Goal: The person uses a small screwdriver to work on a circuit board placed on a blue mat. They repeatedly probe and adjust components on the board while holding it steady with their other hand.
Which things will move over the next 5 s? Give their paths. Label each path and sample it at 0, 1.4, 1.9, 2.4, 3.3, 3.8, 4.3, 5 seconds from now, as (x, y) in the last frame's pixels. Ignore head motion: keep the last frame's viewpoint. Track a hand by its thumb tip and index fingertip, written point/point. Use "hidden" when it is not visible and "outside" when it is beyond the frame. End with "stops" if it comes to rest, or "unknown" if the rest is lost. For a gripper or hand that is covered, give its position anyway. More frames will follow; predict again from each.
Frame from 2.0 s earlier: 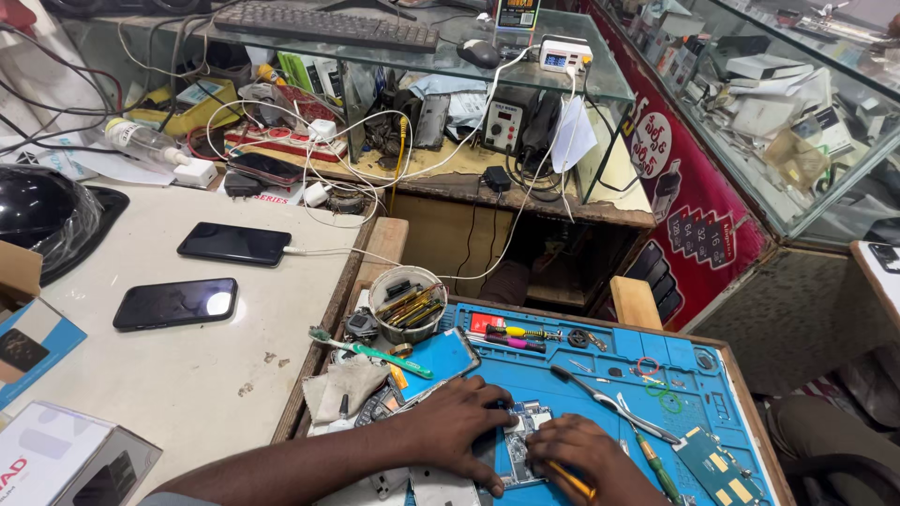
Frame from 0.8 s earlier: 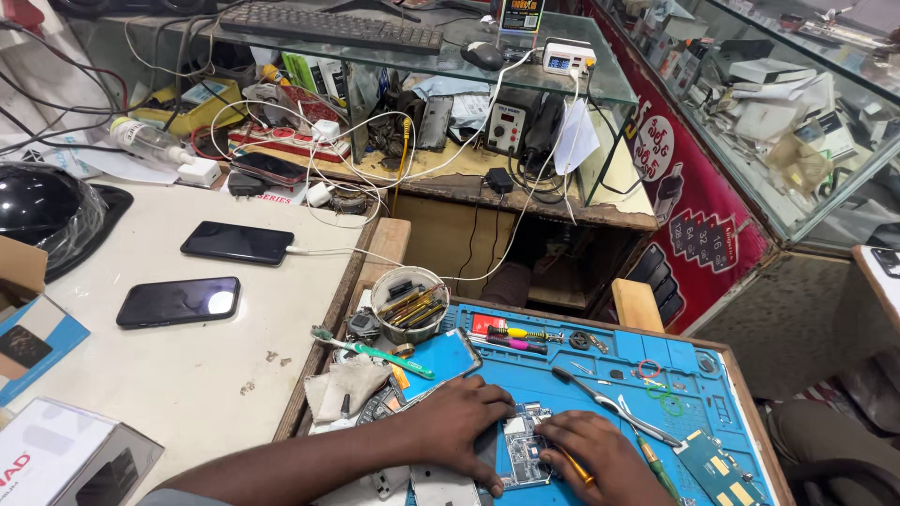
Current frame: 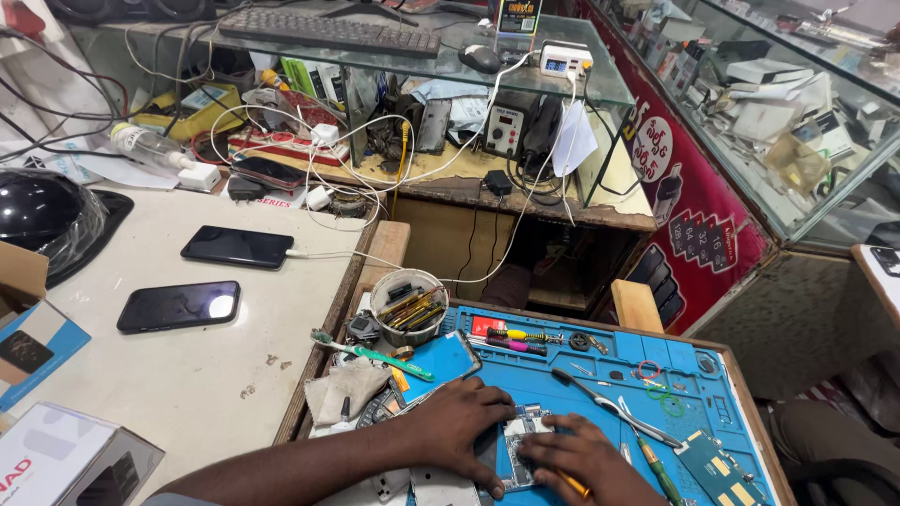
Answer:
small orange screwdriver: (568, 481) (556, 495) (562, 493) (567, 491) (556, 493) (570, 484) (565, 489) (555, 488)
right hand: (539, 477)/(521, 448) (541, 494)/(520, 486) (540, 496)/(520, 492) (544, 494)/(527, 485) (540, 492)/(528, 489) (549, 483)/(535, 471) (546, 494)/(537, 482) (537, 492)/(532, 479)

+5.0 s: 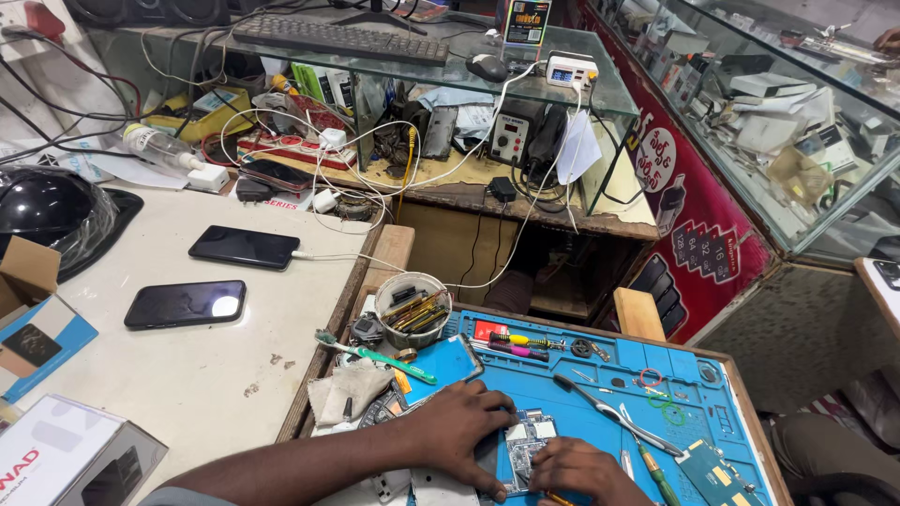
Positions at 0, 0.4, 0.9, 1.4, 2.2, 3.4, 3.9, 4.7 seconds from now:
right hand: (539, 503)/(534, 490) (539, 499)/(535, 484) (539, 505)/(535, 488) outside/(527, 488) (543, 500)/(540, 487) (531, 497)/(512, 490) (535, 504)/(520, 498) (539, 504)/(531, 494)

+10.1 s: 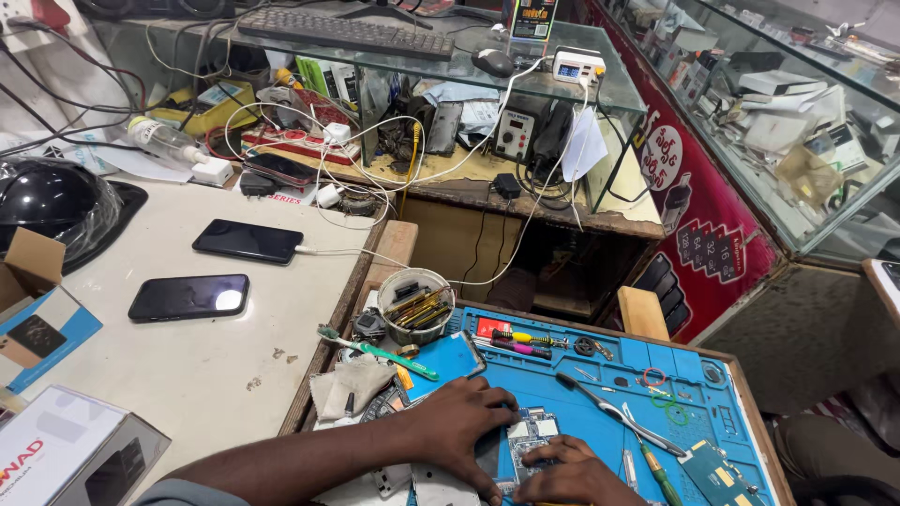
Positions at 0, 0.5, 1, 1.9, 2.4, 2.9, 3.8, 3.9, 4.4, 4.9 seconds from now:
small orange screwdriver: (551, 503) (556, 503) (565, 496) (571, 491) (570, 491) (567, 493) (572, 492) stops
right hand: outside/(520, 499) outside/(518, 501) (535, 504)/(528, 492) (538, 499)/(535, 490) (540, 499)/(535, 488) stops

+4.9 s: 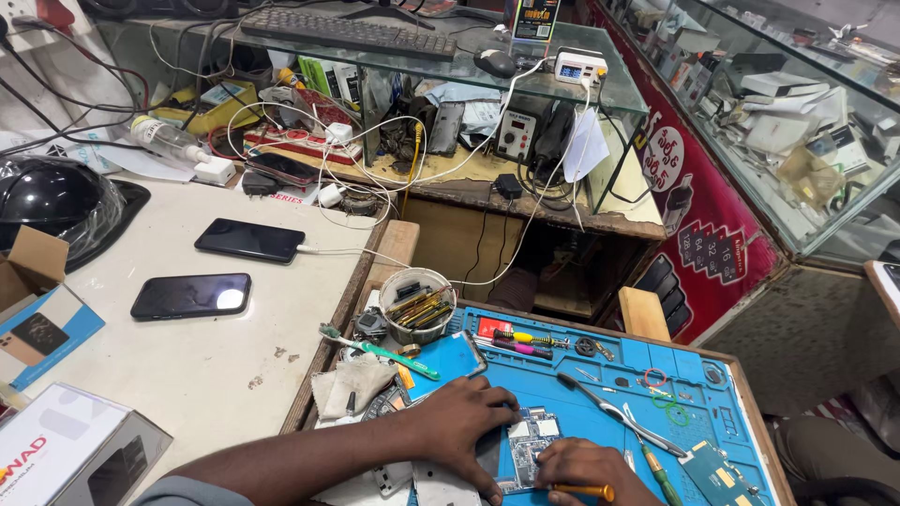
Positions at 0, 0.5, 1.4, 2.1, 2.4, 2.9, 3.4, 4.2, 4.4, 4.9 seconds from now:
small orange screwdriver: (578, 489) (577, 493) (561, 500) (563, 501) (571, 492) (565, 487) (571, 467) (573, 485) (577, 464) (565, 489)
right hand: (546, 494)/(542, 486) (548, 494)/(544, 486) (541, 505)/(528, 497) outside/(522, 496) (536, 494)/(529, 486) (535, 484)/(519, 465) (546, 467)/(531, 439) (543, 483)/(532, 459) (552, 462)/(540, 429) (535, 487)/(518, 465)

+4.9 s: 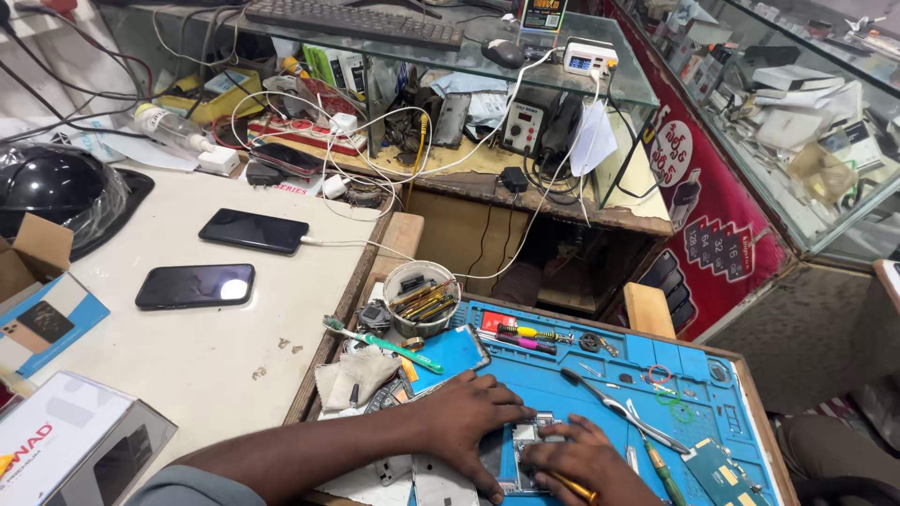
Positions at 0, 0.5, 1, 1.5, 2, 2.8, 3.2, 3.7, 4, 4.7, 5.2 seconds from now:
small orange screwdriver: (570, 485) (590, 471) (581, 469) (573, 483) (580, 474) (569, 487) hidden hidden hidden hidden hidden
opened phone with circuit board: (525, 455) (530, 450) (530, 448) (529, 448) (529, 446) (526, 439) stops
right hand: (539, 483)/(523, 460) (558, 455)/(548, 430) (562, 459)/(546, 423) (547, 473)/(537, 454) (560, 464)/(545, 434) (536, 479)/(527, 464) (537, 487)/(527, 477) (532, 495)/(526, 488) (539, 493)/(535, 488) stops

